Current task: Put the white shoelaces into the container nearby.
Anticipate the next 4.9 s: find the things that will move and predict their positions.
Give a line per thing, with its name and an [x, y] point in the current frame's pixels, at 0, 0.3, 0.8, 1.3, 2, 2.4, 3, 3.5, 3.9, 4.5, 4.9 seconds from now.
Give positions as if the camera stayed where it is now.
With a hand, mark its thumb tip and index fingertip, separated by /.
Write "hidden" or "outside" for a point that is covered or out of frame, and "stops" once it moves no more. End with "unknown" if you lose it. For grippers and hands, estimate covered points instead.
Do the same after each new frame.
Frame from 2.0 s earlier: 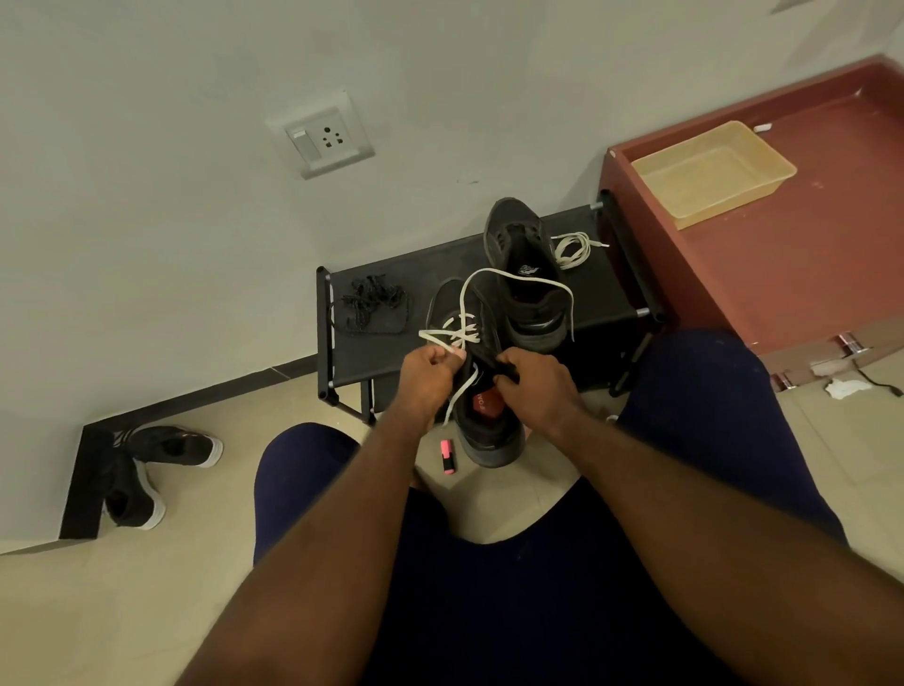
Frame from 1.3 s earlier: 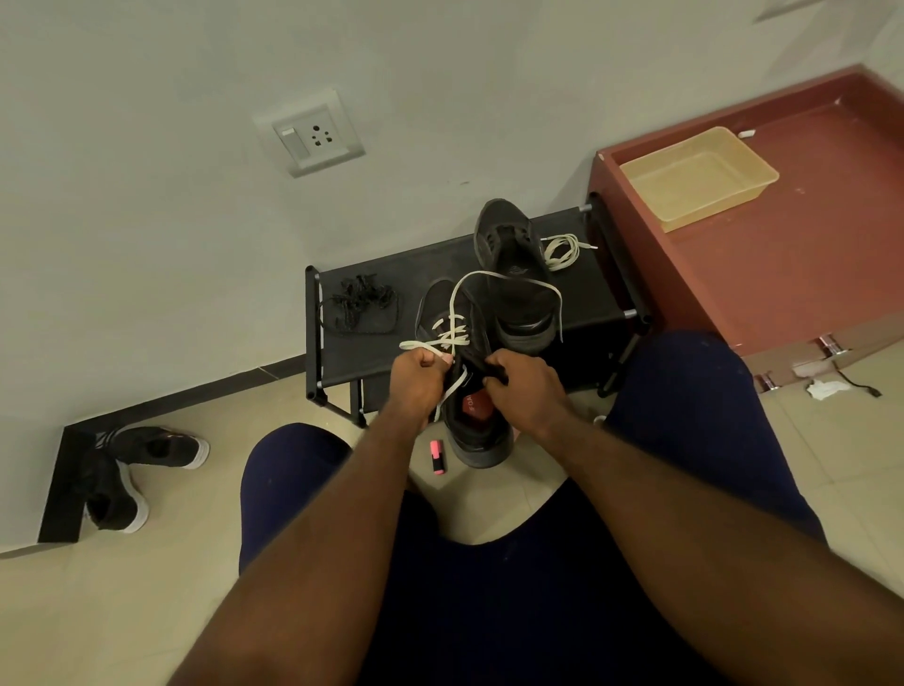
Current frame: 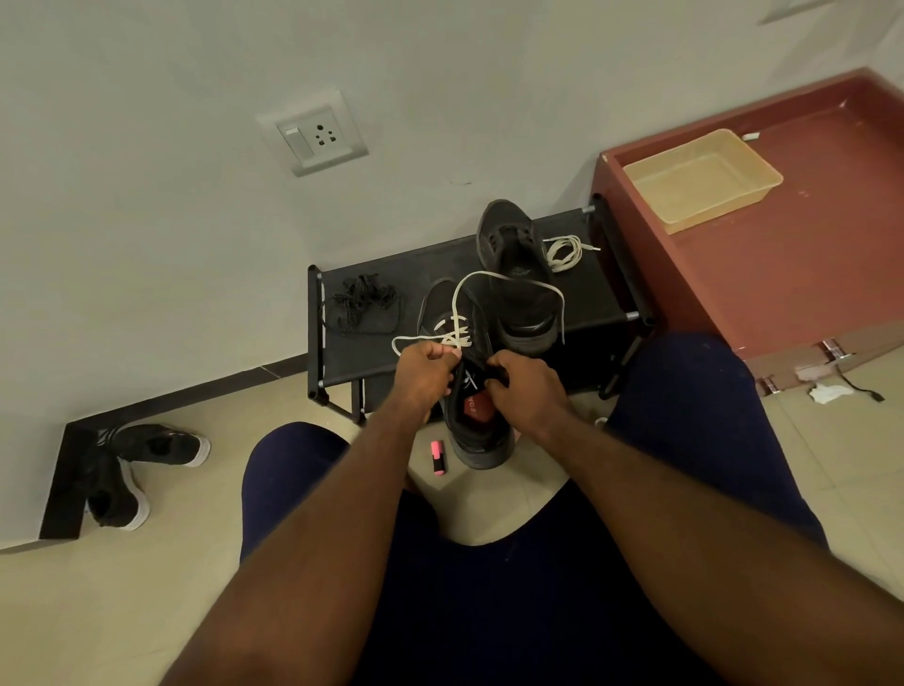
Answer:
black sneaker with red insole: [468, 373] [469, 373] [467, 372] [468, 373] [466, 373] [463, 374] [462, 385] stops
left hand: [455, 350]/[458, 357] [452, 350]/[446, 367] [455, 263]/[455, 274] [454, 345]/[450, 351] [378, 296]/[383, 304] [407, 339]/[376, 328] [444, 394]/[445, 400] [426, 395]/[437, 408] [435, 392]/[442, 379] [435, 394]/[441, 379] [441, 396]/[447, 383]
right hand: [488, 380]/[487, 367] [489, 381]/[487, 369] [488, 378]/[488, 364] [488, 379]/[486, 368] [489, 377]/[486, 367] [492, 374]/[489, 362] [485, 387]/[491, 374] [489, 377]/[488, 377] [467, 384]/[473, 387] [470, 407]/[483, 373] [474, 372]/[476, 379]

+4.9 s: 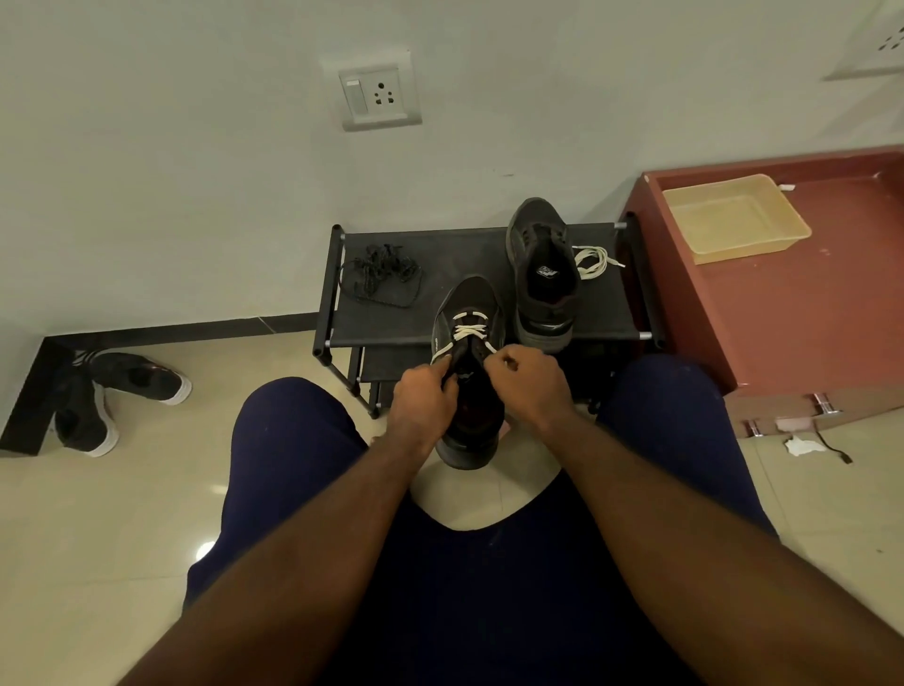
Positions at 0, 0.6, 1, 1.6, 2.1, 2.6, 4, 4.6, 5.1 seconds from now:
white shoelace: [470, 331] [460, 331] [466, 334] [464, 335] [462, 335] [467, 336] [464, 337] [452, 338] [452, 338]
right hand: [489, 358]/[489, 366] [467, 305]/[466, 309] [487, 342]/[478, 339] [482, 335]/[478, 339] [477, 338]/[475, 342] [488, 351]/[485, 331] [489, 354]/[485, 345] [486, 342]/[466, 326] [480, 361]/[464, 330]

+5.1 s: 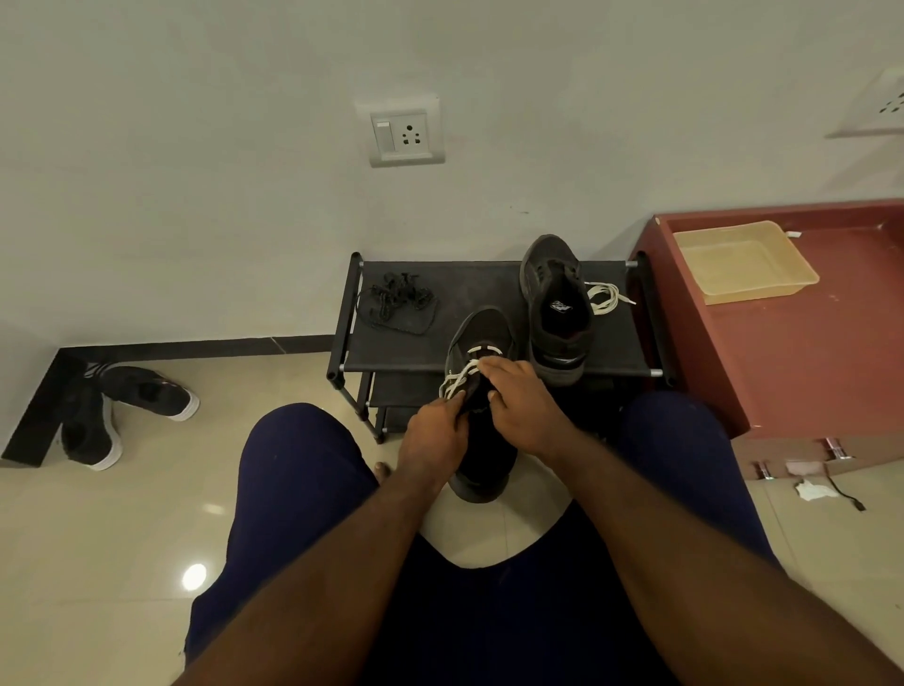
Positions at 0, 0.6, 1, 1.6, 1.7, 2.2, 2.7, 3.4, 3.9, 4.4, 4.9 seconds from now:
white shoelace: [468, 368] [470, 369] [474, 369] [445, 377] [460, 373] [479, 362] [488, 360] [491, 362] [490, 361] [494, 349] [489, 349]
left hand: [465, 409]/[470, 396] [466, 407]/[470, 397] [464, 409]/[471, 398] [463, 415]/[467, 420] [464, 409]/[470, 405] [467, 401]/[471, 387] [484, 378]/[477, 375] [480, 375]/[476, 378] [479, 357]/[481, 372] [477, 354]/[482, 364] [473, 365]/[473, 366]
right hand: [494, 392]/[479, 360] [483, 395]/[481, 367] [489, 396]/[487, 382] [449, 390]/[443, 366] [472, 389]/[467, 384] [495, 416]/[499, 370] [510, 416]/[512, 389] [512, 416]/[516, 391] [509, 414]/[511, 384] [505, 412]/[513, 380] [523, 393]/[516, 363]

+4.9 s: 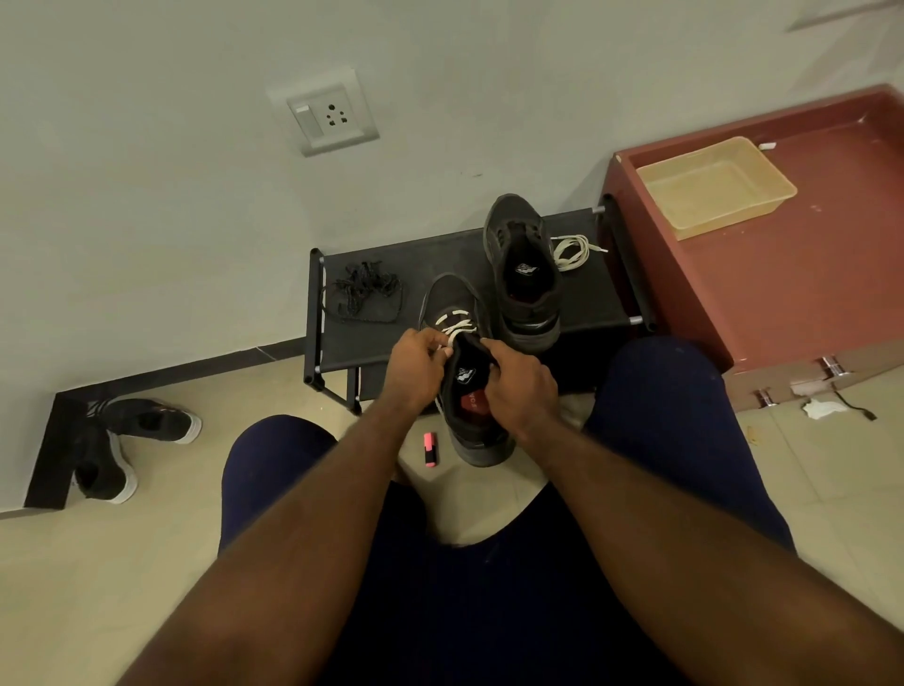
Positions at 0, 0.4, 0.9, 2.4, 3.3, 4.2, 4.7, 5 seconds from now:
left hand: [442, 347]/[443, 347] [441, 289]/[453, 291] [433, 337]/[441, 344] [442, 336]/[444, 344] [432, 308]/[433, 321] [441, 337]/[439, 343] [446, 336]/[434, 336] [426, 323]/[428, 315]
right hand: [494, 367]/[484, 337] [495, 373]/[482, 338] [483, 388]/[481, 344] [476, 392]/[478, 346] [472, 393]/[474, 353] [476, 391]/[476, 357] [477, 390]/[472, 362] [474, 389]/[472, 354]

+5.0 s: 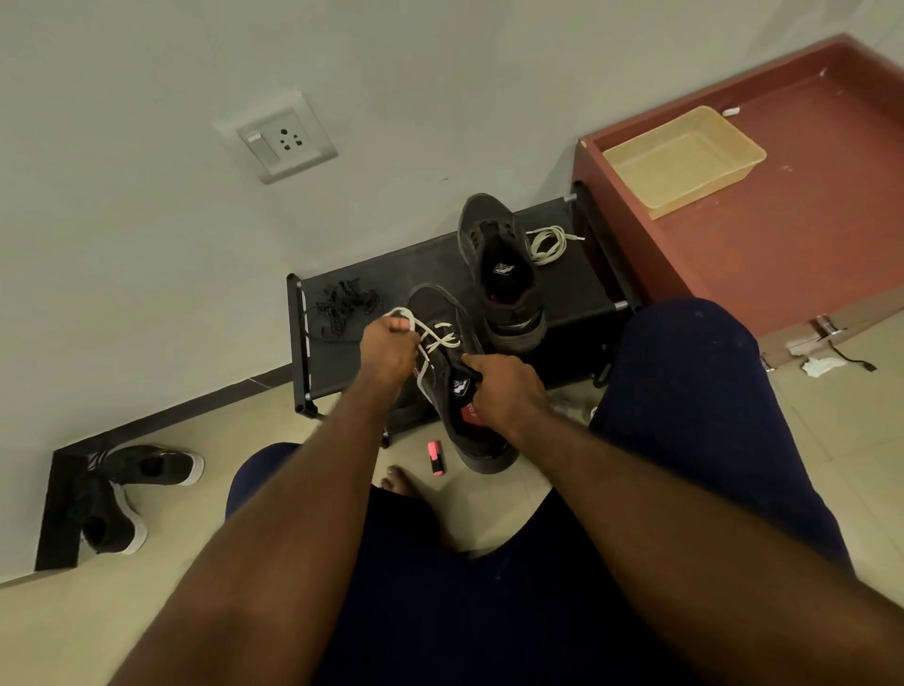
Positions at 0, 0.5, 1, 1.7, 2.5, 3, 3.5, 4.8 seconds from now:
white shoelace: [434, 337] [448, 335] [470, 300] [459, 340] [453, 340] [445, 340] [447, 340] [454, 333]
left hand: [409, 337]/[411, 329] [437, 331]/[443, 334] [482, 332]/[490, 329] [438, 348]/[427, 356] [419, 335]/[420, 346] [414, 299]/[415, 316] [426, 350]/[425, 360] [420, 338]/[421, 349]

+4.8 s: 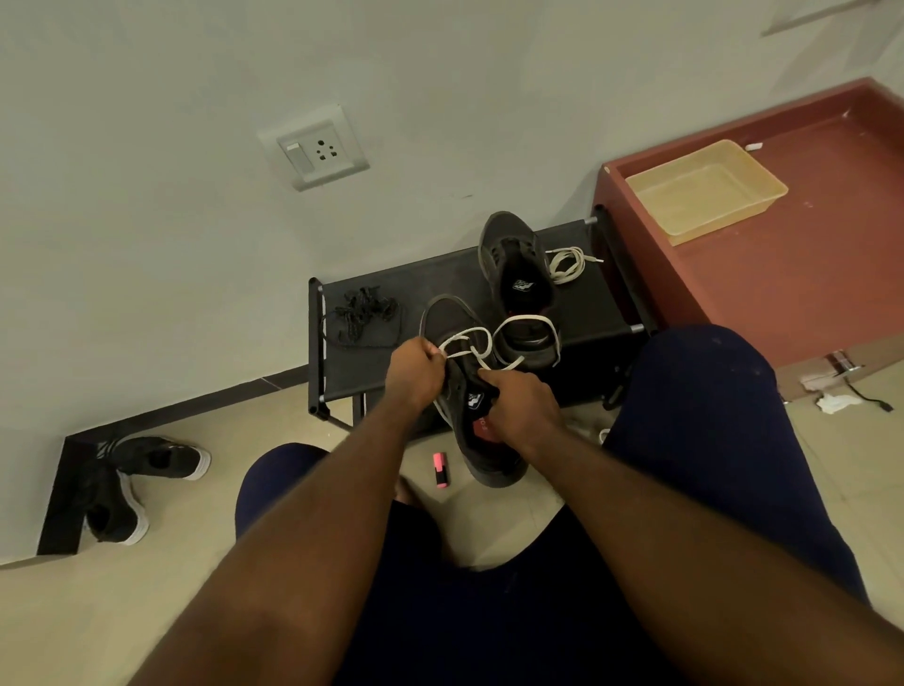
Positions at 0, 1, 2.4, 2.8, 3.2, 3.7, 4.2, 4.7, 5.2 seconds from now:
black sneaker with red insole: [470, 392] [470, 392] [472, 392] [472, 392] [471, 392] [472, 392] [469, 393] [465, 396] [460, 409]
left hand: [436, 348]/[437, 359] [441, 349]/[431, 362] [415, 332]/[426, 330] [442, 374]/[439, 384] [423, 347]/[436, 340] [447, 368]/[446, 376] [397, 298]/[399, 288] [447, 372]/[446, 376] [450, 378]/[444, 384]

